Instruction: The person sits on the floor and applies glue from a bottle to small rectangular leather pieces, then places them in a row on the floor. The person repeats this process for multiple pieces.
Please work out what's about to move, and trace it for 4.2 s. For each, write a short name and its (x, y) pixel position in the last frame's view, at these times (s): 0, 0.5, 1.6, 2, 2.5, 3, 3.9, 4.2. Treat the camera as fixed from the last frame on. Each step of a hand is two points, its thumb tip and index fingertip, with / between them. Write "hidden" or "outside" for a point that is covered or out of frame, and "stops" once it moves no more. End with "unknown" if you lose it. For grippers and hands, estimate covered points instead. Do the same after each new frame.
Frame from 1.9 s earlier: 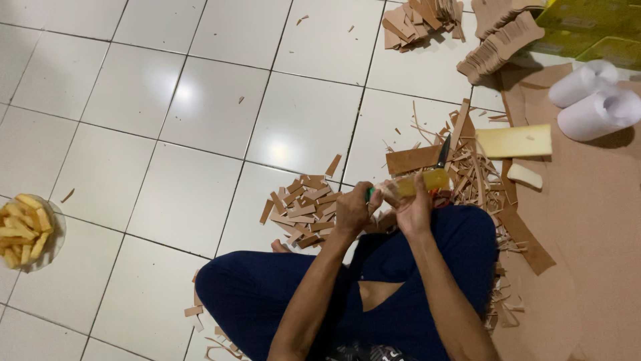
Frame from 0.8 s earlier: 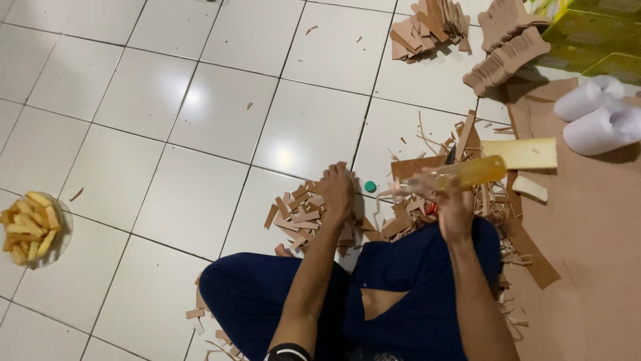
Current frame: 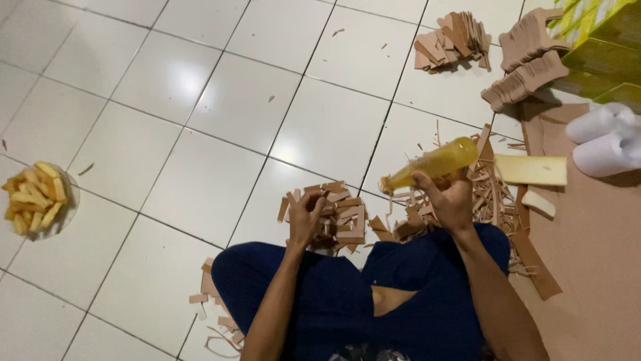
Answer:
clear bottle of yellow glue: (435, 163) (421, 168) (458, 135) (455, 149) (478, 147) (454, 163) (465, 197) (465, 195)
small brown leather strip: (320, 200) (346, 203) (354, 204) (372, 205) (368, 207) (376, 209) (377, 215) (374, 215)
left hand: (323, 196)/(322, 190) (346, 211)/(345, 196) (354, 209)/(356, 193) (371, 209)/(372, 194) (368, 208)/(368, 194) (375, 210)/(375, 195) (375, 218)/(375, 201) (373, 219)/(373, 201)
right hand: (419, 175)/(426, 162) (434, 158)/(419, 159) (460, 130)/(446, 126) (459, 137)/(451, 136) (458, 153)/(463, 137) (464, 152)/(451, 155) (433, 201)/(450, 176) (432, 201)/(448, 178)

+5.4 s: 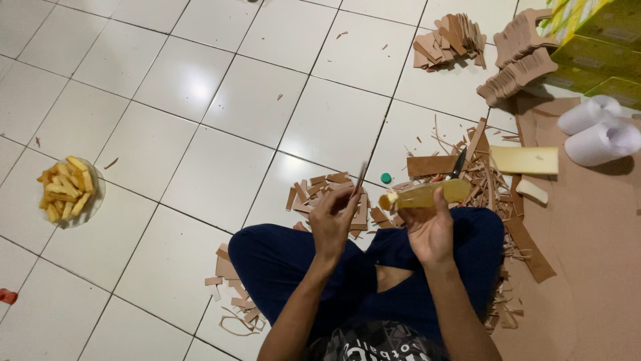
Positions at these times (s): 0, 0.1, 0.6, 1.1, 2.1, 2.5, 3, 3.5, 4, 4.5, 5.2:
clear bottle of yellow glue: (429, 195) (431, 196) (433, 197) (440, 205) (440, 197) (432, 196) (429, 196) (418, 196) (444, 195) (439, 196) (431, 202)
small brown leather strip: (361, 178) (369, 182) (365, 179) (374, 181) (337, 145) (361, 140) stops
small brown leather strip: hidden hidden hidden hidden hidden hidden hidden (343, 188) (359, 195) (372, 208) (359, 188)
left hand: (356, 198)/(352, 188) (356, 198)/(354, 189) (360, 201)/(356, 191) (367, 203)/(365, 191) (337, 159)/(330, 154) (359, 154)/(349, 155) (341, 192)/(339, 189) (336, 201)/(340, 194) (364, 207)/(362, 198) (375, 215)/(373, 203) (357, 206)/(352, 201)
right hand: (444, 191)/(421, 185) (448, 193)/(425, 186) (442, 195)/(427, 187) (409, 206)/(434, 190) (442, 195)/(435, 189) (434, 196)/(426, 193) (434, 194)/(423, 190) (432, 193)/(416, 188) (428, 195)/(429, 185) (407, 200)/(425, 188) (430, 202)/(421, 195)

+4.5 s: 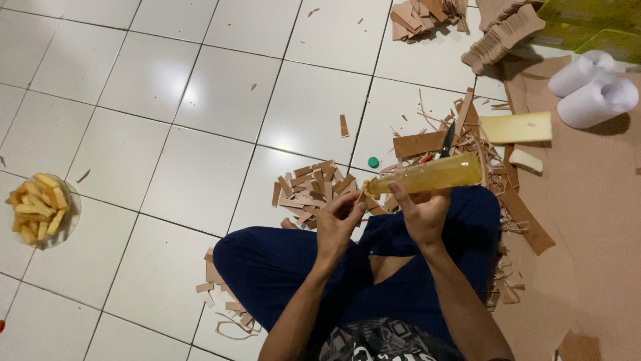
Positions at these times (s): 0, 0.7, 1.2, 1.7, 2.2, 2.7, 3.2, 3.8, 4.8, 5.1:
clear bottle of yellow glue: (429, 176) (421, 184) (435, 184) (429, 182) (426, 180) (427, 177) (423, 177) (417, 173) (421, 158) (418, 169)
small brown leather strip: (360, 197) (344, 177) (352, 173) (358, 174) (362, 175) (330, 135) (330, 126) stops
small brown leather strip: hidden hidden hidden hidden hidden hidden hidden hidden (356, 181) (343, 175)
left hand: (364, 204)/(361, 191) (345, 195)/(339, 191) (352, 193)/(351, 184) (355, 194)/(351, 184) (361, 198)/(358, 188) (330, 147)/(328, 144) (322, 156)/(317, 157) (331, 181)/(324, 177) (354, 187)/(355, 182) (343, 183)/(342, 170)
right hand: (395, 185)/(414, 169) (420, 184)/(410, 177) (407, 188)/(421, 175) (394, 188)/(421, 174) (394, 187)/(422, 171) (417, 180)/(422, 169) (411, 180)/(414, 172) (418, 173)/(411, 169) (395, 165)/(415, 154) (421, 166)/(410, 161)

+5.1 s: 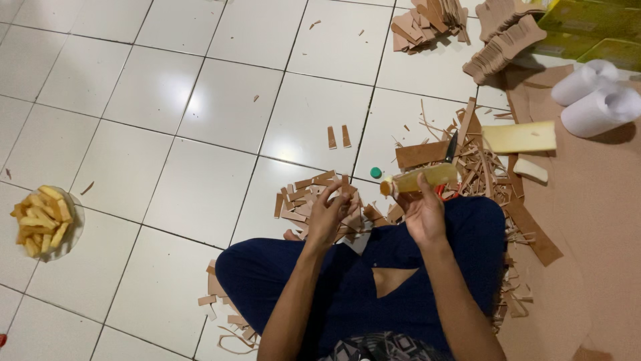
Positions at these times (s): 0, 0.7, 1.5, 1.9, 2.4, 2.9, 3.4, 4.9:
clear bottle of yellow glue: (421, 179) (426, 189) (420, 188) (427, 187) (423, 191) (421, 185) (421, 174) (410, 187)
small brown leather strip: (346, 186) (354, 180) (361, 183) (331, 142) (321, 140) stops
left hand: (345, 193)/(345, 180) (347, 199)/(343, 191) (360, 203)/(357, 194) (332, 151)/(325, 146) (323, 149)/(314, 152) (341, 183)/(328, 186) (347, 181)/(343, 175) (341, 197)/(337, 192)
right hand: (425, 176)/(413, 172) (411, 193)/(412, 183) (389, 196)/(402, 187) (405, 192)/(430, 177) (404, 195)/(422, 183) (402, 190)/(417, 178) (402, 178)/(410, 170) (411, 185)/(401, 182)

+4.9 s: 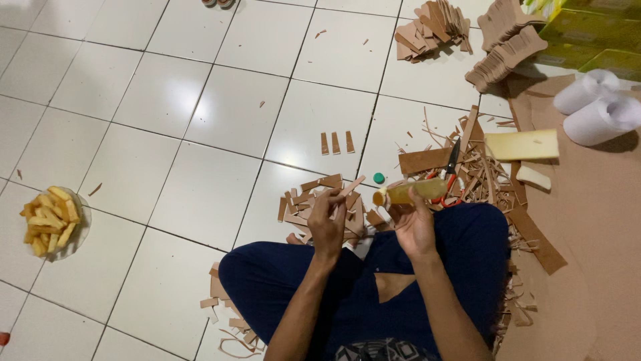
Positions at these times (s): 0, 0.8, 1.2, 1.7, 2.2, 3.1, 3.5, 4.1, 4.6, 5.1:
clear bottle of yellow glue: (413, 193) (427, 194) (422, 189) (420, 192) (402, 192) (391, 195) stops
small brown leather strip: (352, 187) (364, 184) (361, 186) (314, 148) stops
left hand: (344, 201)/(340, 196) (360, 205)/(356, 195) (359, 205)/(355, 195) (314, 155)/(306, 152) (323, 187)/(319, 182) (334, 202)/(331, 198) (327, 188)/(324, 175) (330, 190)/(328, 188) (325, 203)/(324, 200) (334, 201)/(336, 199)
right hand: (414, 190)/(404, 187) (394, 200)/(417, 185) (390, 197)/(401, 187) (407, 196)/(410, 186) (399, 196)/(393, 193) (391, 191)/(378, 194) stops

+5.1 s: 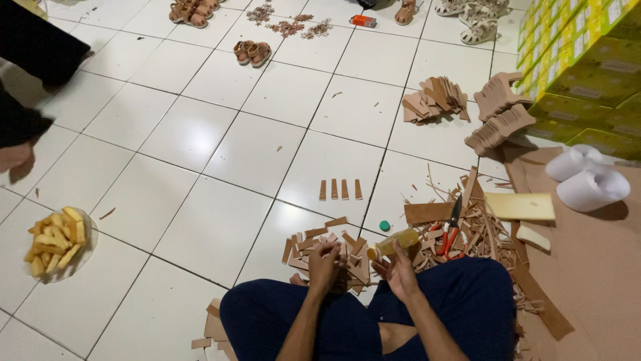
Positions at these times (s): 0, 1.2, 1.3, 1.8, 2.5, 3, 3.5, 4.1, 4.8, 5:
clear bottle of yellow glue: (395, 243) (399, 243) (398, 242) (411, 234) (411, 230) (408, 242) (419, 243) (416, 246) (410, 250) (407, 251)
small brown leather strip: (332, 242) (343, 251) (343, 250) (346, 250) (352, 249) (345, 241) (353, 232) (364, 233) (312, 195) (311, 192)
left hand: (338, 245)/(340, 243) (351, 249)/(350, 246) (351, 249)/(348, 245) (347, 253)/(346, 247) (351, 254)/(350, 246) (341, 252)/(336, 241) (350, 250)/(344, 241) (360, 252)/(356, 243) (312, 204)/(303, 198) (309, 200)/(299, 197)
right hand: (397, 241)/(383, 244) (400, 238)/(384, 243) (399, 237)/(383, 245) (391, 237)/(391, 232) (387, 237)/(392, 229) (406, 243)/(395, 238) (404, 248)/(405, 235) (386, 250)/(396, 239) (396, 252)/(394, 250) (394, 255)/(394, 250)

